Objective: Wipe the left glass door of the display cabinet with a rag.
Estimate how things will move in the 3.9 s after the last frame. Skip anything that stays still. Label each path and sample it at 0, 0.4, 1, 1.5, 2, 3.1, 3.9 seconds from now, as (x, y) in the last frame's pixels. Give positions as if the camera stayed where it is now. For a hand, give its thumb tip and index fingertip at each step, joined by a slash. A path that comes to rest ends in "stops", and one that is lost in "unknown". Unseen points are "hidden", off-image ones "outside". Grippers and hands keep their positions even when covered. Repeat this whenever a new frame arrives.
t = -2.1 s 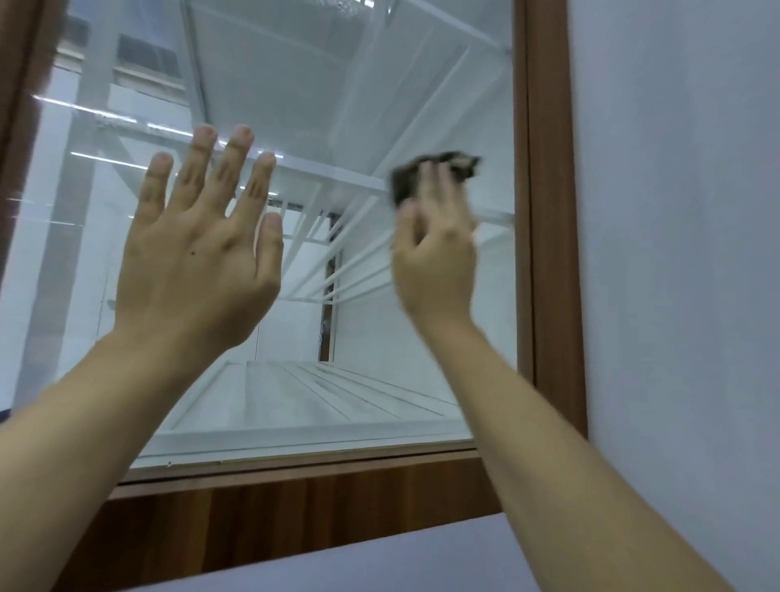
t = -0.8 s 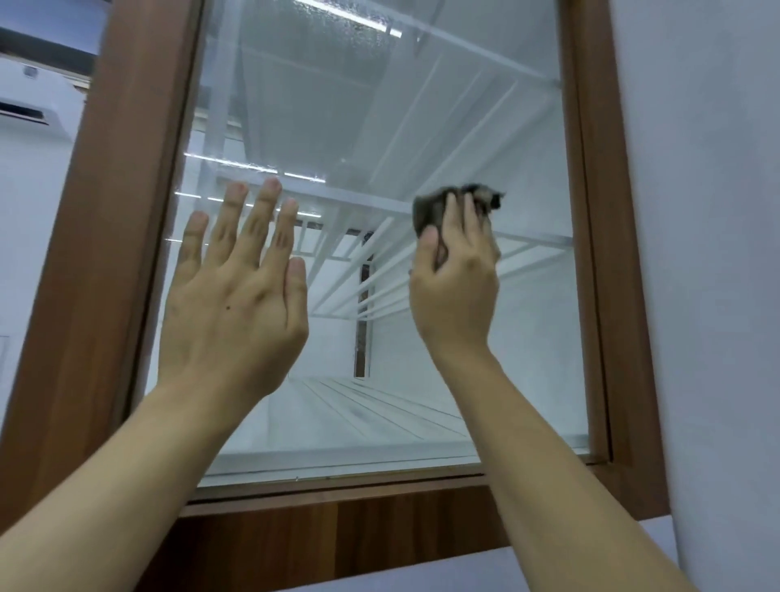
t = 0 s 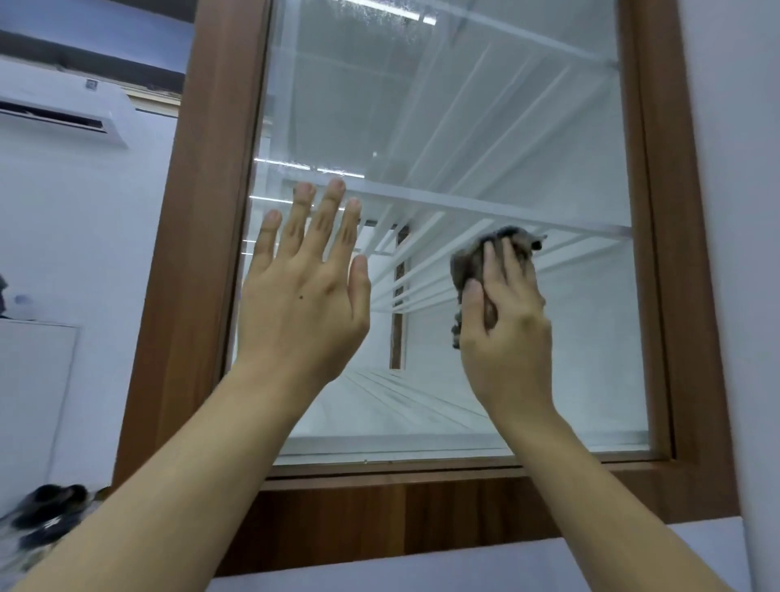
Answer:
brown-grey rag: (491, 269) (475, 291) (419, 209) (349, 221) (285, 151) (255, 408) (331, 428)
left hand: (359, 253)/(348, 189) (302, 241)/(283, 174) (301, 240)/(285, 171) (244, 237)/(239, 162) (208, 236)/(213, 171) (213, 238)/(207, 166) (218, 271)/(199, 195)
right hand: (471, 284)/(489, 242) (455, 306)/(478, 259) (399, 236)/(419, 197) (334, 262)/(349, 209) (282, 177)/(278, 133) (283, 423)/(238, 402) (357, 443)/(312, 436)

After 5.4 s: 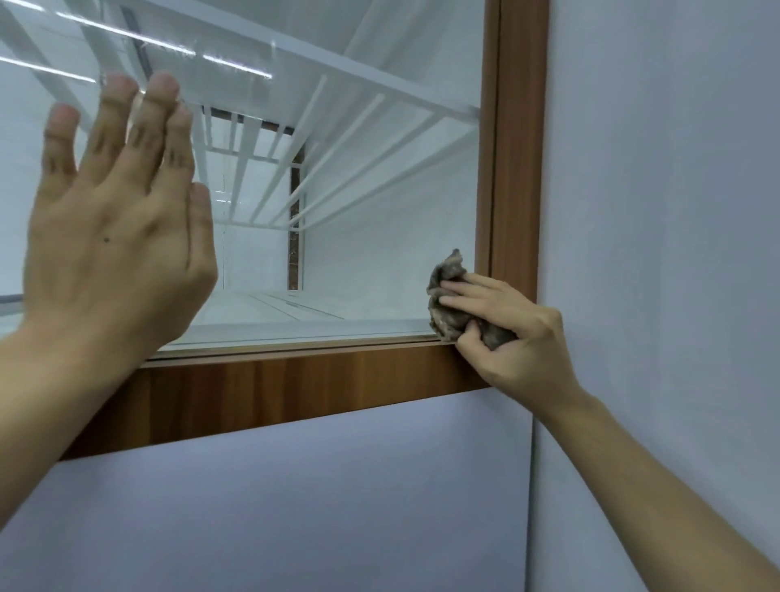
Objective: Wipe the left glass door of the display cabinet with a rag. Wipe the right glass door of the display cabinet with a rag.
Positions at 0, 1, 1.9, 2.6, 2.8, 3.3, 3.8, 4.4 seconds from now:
brown-grey rag: (461, 305) (212, 194) hidden outside outside outside outside outside
left hand: (195, 176)/(174, 82) (106, 171)/(137, 132) unknown
right hand: (472, 314)/(448, 290) (209, 218)/(175, 166) unknown

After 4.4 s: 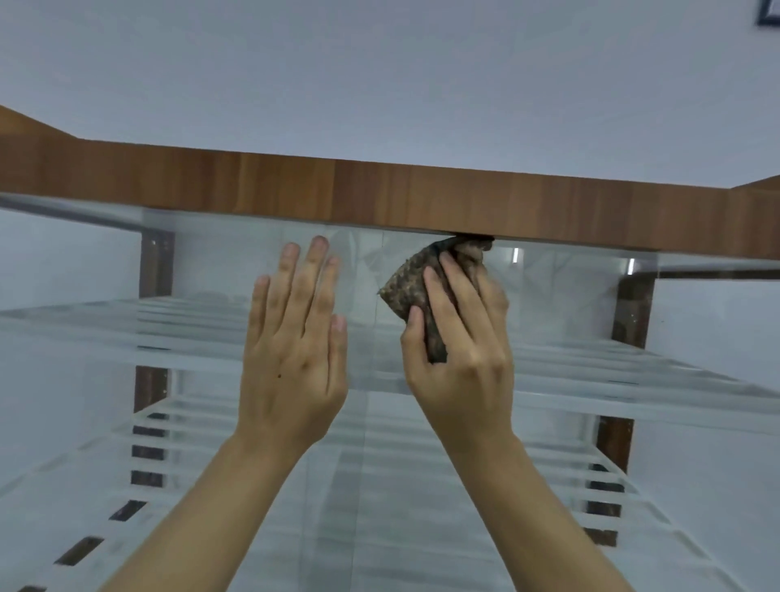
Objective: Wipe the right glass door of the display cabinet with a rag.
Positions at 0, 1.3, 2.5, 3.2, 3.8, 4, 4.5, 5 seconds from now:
brown-grey rag: (434, 283) (414, 359) (422, 272) (413, 391) (502, 272) (418, 438) (500, 403) (621, 347)
left hand: (329, 313)/(323, 251) (333, 316)/(327, 254) (331, 316)/(323, 254) (333, 318)/(323, 255) (334, 327)/(321, 263) (328, 338)/(321, 274) (355, 339)/(339, 274) (446, 330)/(442, 272)
right hand: (425, 309)/(437, 275) (400, 389)/(411, 345) (409, 300)/(422, 258) (411, 413)/(412, 366) (481, 296)/(492, 256) (432, 465)/(418, 422) (497, 429)/(495, 383) (602, 370)/(613, 328)

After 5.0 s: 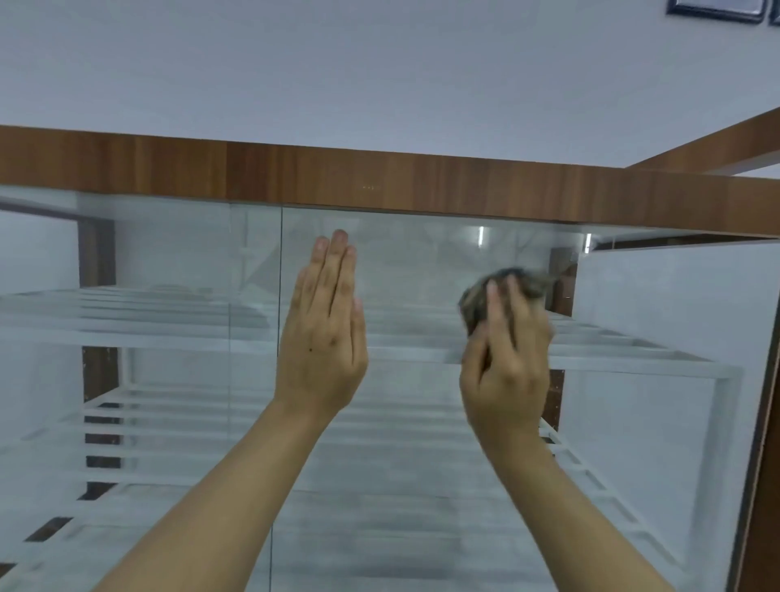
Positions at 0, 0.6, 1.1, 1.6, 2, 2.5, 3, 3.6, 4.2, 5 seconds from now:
brown-grey rag: (501, 304) (437, 267) (427, 294) (448, 359) (449, 349) (528, 356) (576, 355) (608, 254) (510, 354) (625, 284)
left hand: (349, 296)/(342, 244) (352, 300)/(342, 246) (352, 301)/(345, 247) (354, 301)/(345, 247) (354, 301)/(345, 247) (431, 306)/(427, 252) (438, 313)/(431, 259) (437, 315)/(430, 260) (437, 316)/(428, 259) (510, 317)/(499, 260)
right hand: (485, 325)/(496, 288) (423, 298)/(432, 254) (424, 327)/(427, 284) (445, 382)/(440, 341) (461, 375)/(452, 332) (524, 382)/(525, 339) (569, 375)/(571, 338) (588, 276)/(602, 241) (519, 385)/(513, 344) (605, 315)/(615, 273)

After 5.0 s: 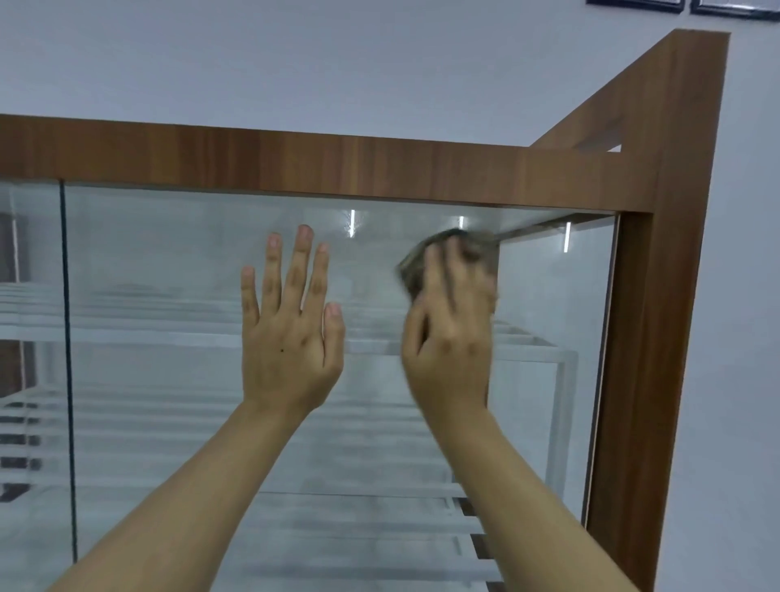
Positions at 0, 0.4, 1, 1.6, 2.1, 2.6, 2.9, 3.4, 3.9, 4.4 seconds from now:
brown-grey rag: (445, 265) (453, 244) (469, 354) (573, 261) (572, 248) (569, 304) (556, 471) (561, 465) (563, 445) (564, 432)
left hand: (327, 300)/(311, 240) (326, 299)/(313, 240) (327, 300)/(311, 241) (415, 317)/(411, 259) (414, 317)/(411, 259) (408, 361)/(404, 306) (394, 450)/(390, 398) (393, 451)/(387, 397) (392, 451)/(388, 399) (334, 444)/(333, 393)
right hand: (426, 297)/(436, 254) (433, 276)/(447, 234) (460, 378)/(462, 339) (549, 273)/(570, 241) (549, 258)/(569, 228) (546, 321)/(567, 291) (531, 479)/(546, 443) (535, 472)/(557, 438) (539, 457)/(565, 426) (539, 440)/(565, 411)

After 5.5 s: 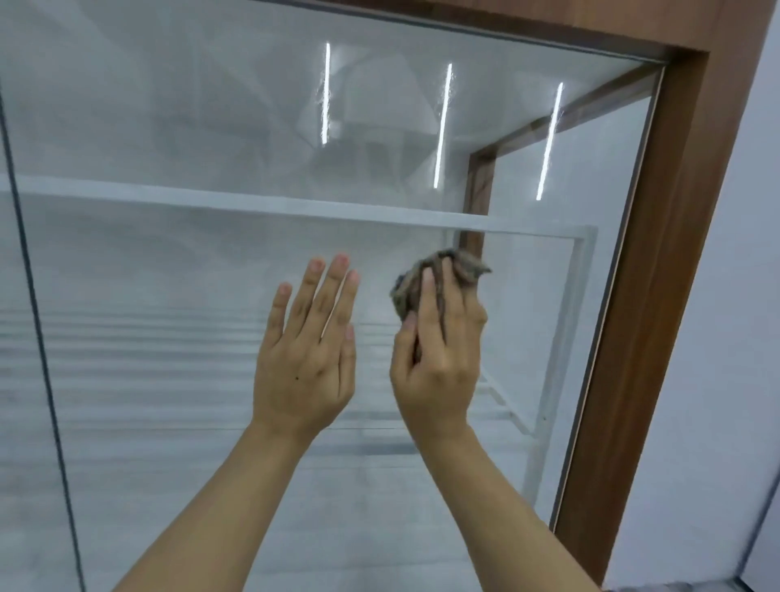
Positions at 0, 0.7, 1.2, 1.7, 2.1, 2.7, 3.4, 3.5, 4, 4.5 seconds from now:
brown-grey rag: (436, 286) (457, 372) (413, 330) (393, 298) (347, 344) (279, 258) (237, 400) (261, 317) (193, 258) (99, 225)
left hand: (341, 319)/(342, 263) (217, 329)/(203, 273) (208, 335)/(189, 276) (208, 335)/(191, 276) (205, 336)/(192, 278) (100, 326)/(77, 262) (99, 326)/(78, 262) (96, 325)/(79, 264) (31, 335)/(11, 269) (14, 338)/outside
right hand: (419, 315)/(435, 278) (433, 386)/(450, 353) (387, 342)/(412, 312) (368, 310)/(393, 282) (327, 355)/(345, 325) (253, 277)/(282, 243) (225, 415)/(231, 376) (240, 335)/(258, 299) (172, 286)/(189, 245) (86, 260)/(96, 213)

